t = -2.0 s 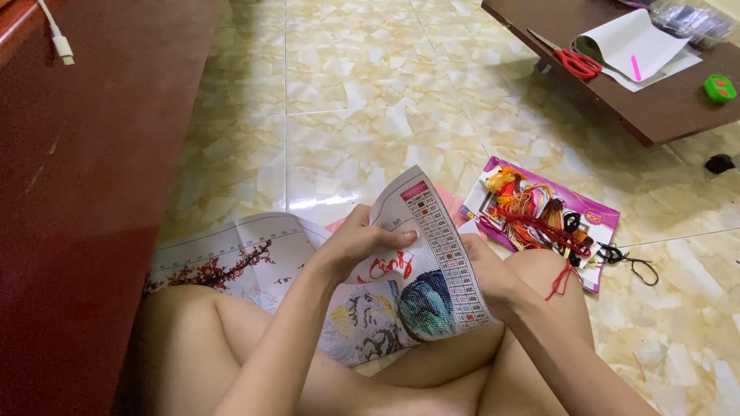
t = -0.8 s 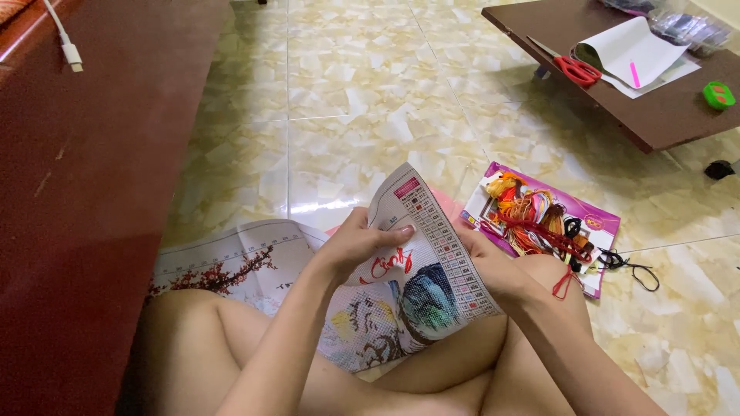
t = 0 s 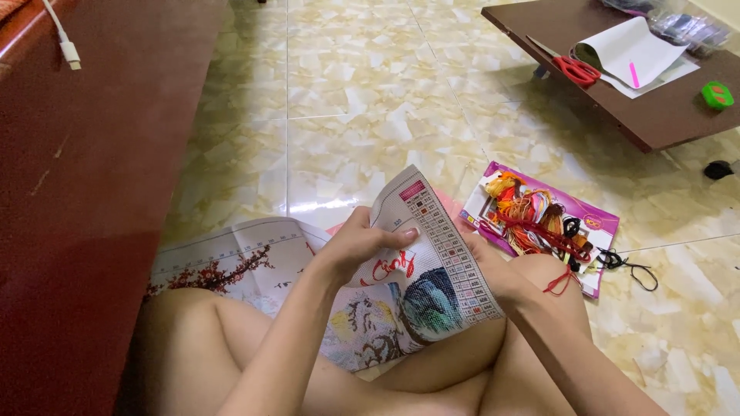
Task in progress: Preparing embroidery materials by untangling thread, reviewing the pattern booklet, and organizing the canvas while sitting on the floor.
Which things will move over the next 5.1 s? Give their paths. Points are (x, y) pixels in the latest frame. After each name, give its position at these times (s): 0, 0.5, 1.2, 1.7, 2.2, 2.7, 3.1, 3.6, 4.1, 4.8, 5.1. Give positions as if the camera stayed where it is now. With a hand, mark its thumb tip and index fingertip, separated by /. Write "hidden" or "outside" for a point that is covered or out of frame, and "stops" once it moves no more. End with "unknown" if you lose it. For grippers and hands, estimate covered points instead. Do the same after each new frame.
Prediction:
left hand: (412, 232)/(390, 222) (417, 235)/(393, 223) (393, 233)/(403, 227) (398, 233)/(392, 219) (398, 231)/(389, 218) (398, 231)/(395, 219) (404, 231)/(389, 220) (386, 229)/(376, 216) stops
right hand: (437, 271)/(436, 263) (428, 269)/(426, 266) (425, 259)/(416, 254) (424, 256)/(419, 256) (427, 257)/(422, 254) (425, 259)/(421, 255) (420, 258)/(418, 255) (422, 233)/(403, 238) (388, 269)/(393, 231) (376, 245)/(380, 242) (375, 236)/(396, 236)

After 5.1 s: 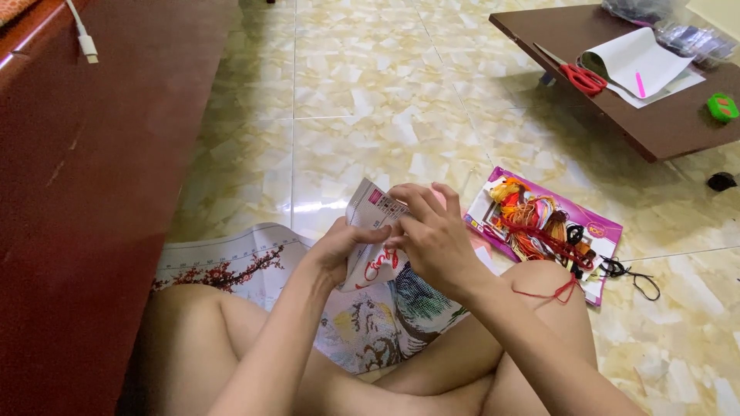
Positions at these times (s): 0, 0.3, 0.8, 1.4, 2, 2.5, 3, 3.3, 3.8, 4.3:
printed cross-stitch canvas: (363, 294) (364, 290) (335, 277) (346, 294) (349, 292) (355, 286) (329, 273) (313, 264) (330, 264) (348, 280)
red embroidery thread with needle: (557, 292) (563, 286) (480, 253) (392, 245) (482, 277) (496, 284) (498, 268) (493, 245) (506, 304) (408, 244)
left hand: (388, 234)/(384, 223) (387, 228)/(374, 223) (310, 203)/(309, 205) (384, 226)/(381, 221) (380, 239)/(366, 233) (379, 227)/(375, 228) (303, 222)/(295, 222) (277, 216)/(264, 227) (315, 208)/(307, 207) (380, 212)/(369, 211)
right hand: (381, 238)/(401, 238) (471, 173)/(457, 187) (653, 241)/(652, 265) (388, 258)/(395, 255) (482, 244)/(480, 249) (554, 212)/(540, 217) outside/(737, 233) outside (690, 250)/(702, 232) (413, 234)/(406, 228)

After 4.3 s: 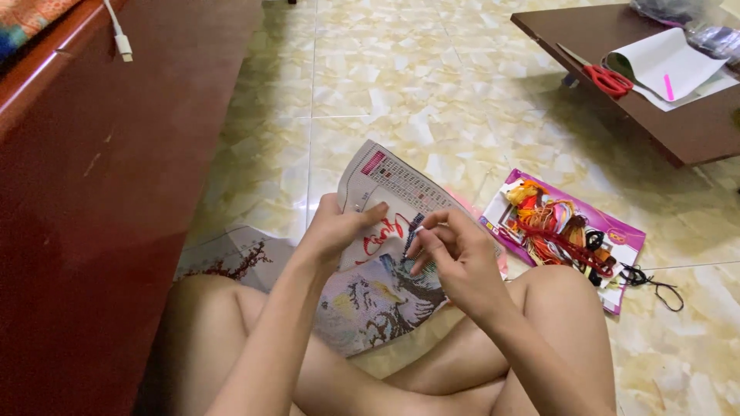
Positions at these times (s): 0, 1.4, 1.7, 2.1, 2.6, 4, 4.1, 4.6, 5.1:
red embroidery thread with needle: (419, 240) (453, 290) (453, 290) (462, 308) (461, 310) (465, 308) (465, 308) (465, 310) (459, 302)
left hand: (392, 208)/(381, 207) (408, 220)/(394, 210) (406, 214)/(389, 205) (404, 213)/(389, 204) (402, 210)/(392, 205) (407, 216)/(395, 210) stops

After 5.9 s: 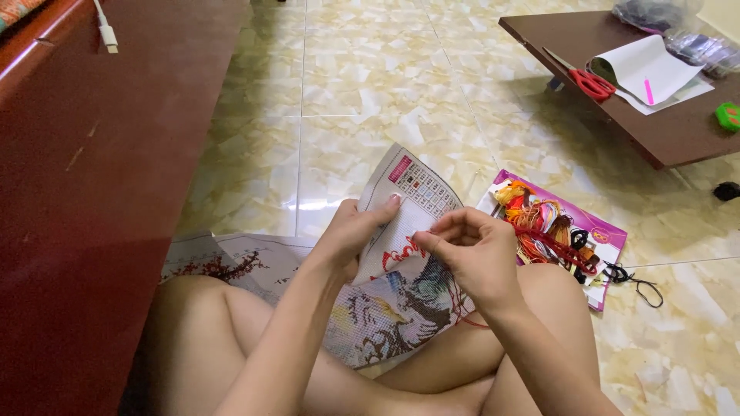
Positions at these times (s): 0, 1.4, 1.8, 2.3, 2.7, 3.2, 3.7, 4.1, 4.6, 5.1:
printed cross-stitch canvas: (362, 283) (320, 256) (333, 256) (341, 263) (348, 263) (339, 256) (351, 258) (348, 267) stops
red embroidery thread with needle: (460, 306) hidden (513, 285) (495, 284) (404, 238) (449, 244) (486, 280) (577, 237) (604, 241) (642, 274)
left hand: (399, 198)/(390, 211) (275, 200)/(262, 210) (306, 187)/(283, 198) (347, 189)/(350, 202) (356, 188)/(360, 201) (333, 183)/(333, 193) (346, 188)/(320, 161) (535, 283)/(530, 271) (424, 228)/(421, 226) (620, 281)/(609, 281)

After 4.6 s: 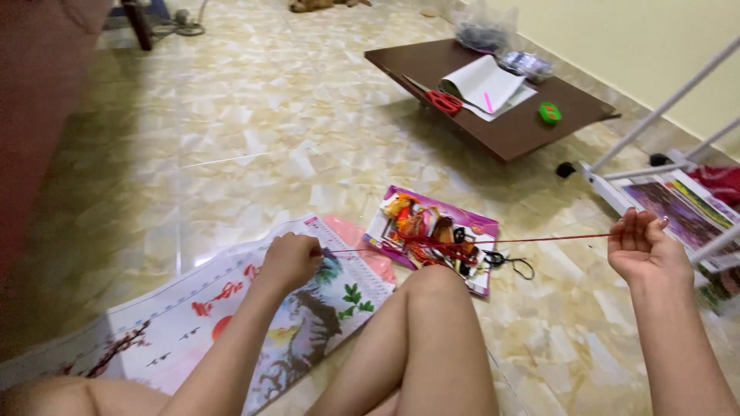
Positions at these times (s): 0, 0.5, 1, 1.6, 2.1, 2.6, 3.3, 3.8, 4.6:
red embroidery thread with needle: (474, 243) (507, 265) (584, 241) (584, 228) (560, 249) (441, 203) (371, 267) (361, 274) (393, 369)
left hand: (318, 261)/(316, 259) (486, 278)/(480, 280) (545, 225)/(563, 242) (519, 145)/(532, 150) (484, 149)/(499, 153) (318, 177)/(329, 176) (252, 268)/(262, 266) (264, 269)/(277, 269) (353, 261)/(329, 266)
right hand: (655, 215)/(653, 215) (652, 222)/(643, 220) (688, 206)/(674, 207) (696, 213)/(683, 215) (666, 202)/(640, 215) (550, 214)/(540, 222) (472, 249)/(470, 253) (461, 250)/(453, 250) (395, 271)/(395, 266)

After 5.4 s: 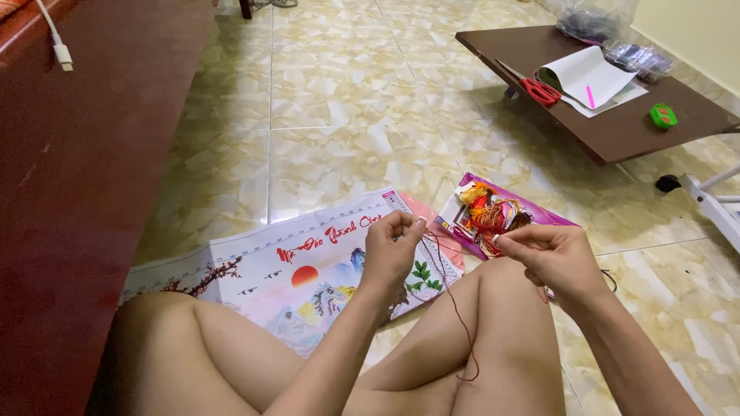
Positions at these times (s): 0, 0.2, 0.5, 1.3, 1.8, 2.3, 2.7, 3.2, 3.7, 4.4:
printed cross-stitch canvas: (301, 280) (301, 280) (301, 280) (301, 280) (301, 280) (301, 280) (301, 280) (301, 280) (241, 312) (311, 302)
red embroidery thread with needle: (449, 289) (447, 288) (441, 281) (433, 279) (471, 282) (445, 296) (504, 268) (520, 303) (501, 311) (500, 308)
left hand: (422, 222)/(427, 228) (421, 223)/(427, 229) (427, 224)/(431, 230) (401, 222)/(398, 219) (481, 201)/(498, 220) (448, 238)/(452, 260) (368, 248)/(364, 255) (347, 237)/(344, 222) (330, 213)/(295, 205) (375, 226)/(373, 218)
right hand: (498, 244)/(497, 243) (498, 245)/(497, 242) (480, 266)/(480, 249) (481, 210)/(480, 204) (478, 212)/(479, 208) (561, 222)/(565, 214) (696, 266)/(706, 263) (697, 278)/(702, 267) (390, 274)/(393, 266) (374, 260)/(397, 247)

